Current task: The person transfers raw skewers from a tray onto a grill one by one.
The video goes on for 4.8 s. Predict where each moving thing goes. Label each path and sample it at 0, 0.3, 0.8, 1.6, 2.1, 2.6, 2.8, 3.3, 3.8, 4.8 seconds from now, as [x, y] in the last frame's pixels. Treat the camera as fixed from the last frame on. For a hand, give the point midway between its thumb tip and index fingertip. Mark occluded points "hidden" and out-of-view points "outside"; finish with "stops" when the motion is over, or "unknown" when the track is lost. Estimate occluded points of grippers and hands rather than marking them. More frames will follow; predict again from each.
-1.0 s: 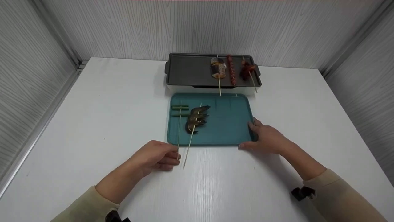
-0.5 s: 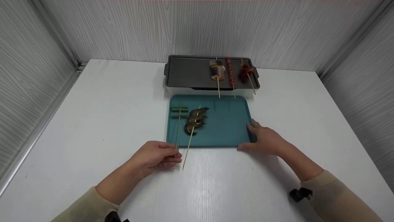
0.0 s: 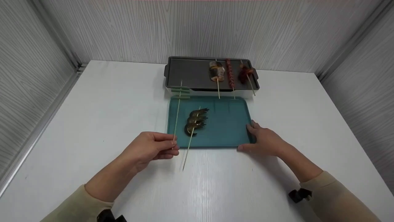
green vegetable skewer: [180, 97] [178, 71] [180, 64] [180, 73] stops
left hand: [174, 138] [174, 112] [175, 96] [175, 97] [172, 105] [171, 125] [174, 136] [178, 150] [181, 152] [186, 152]

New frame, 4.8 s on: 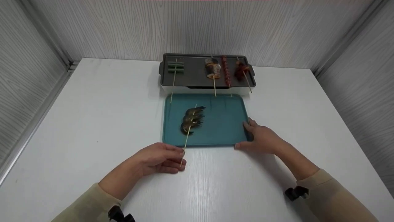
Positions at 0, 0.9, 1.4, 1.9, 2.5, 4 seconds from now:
shrimp skewer: [191, 121] [192, 121] [190, 118] [194, 100] [194, 66] [195, 70]
left hand: [182, 151] [182, 153] [180, 152] [184, 136] [191, 98] [198, 92]

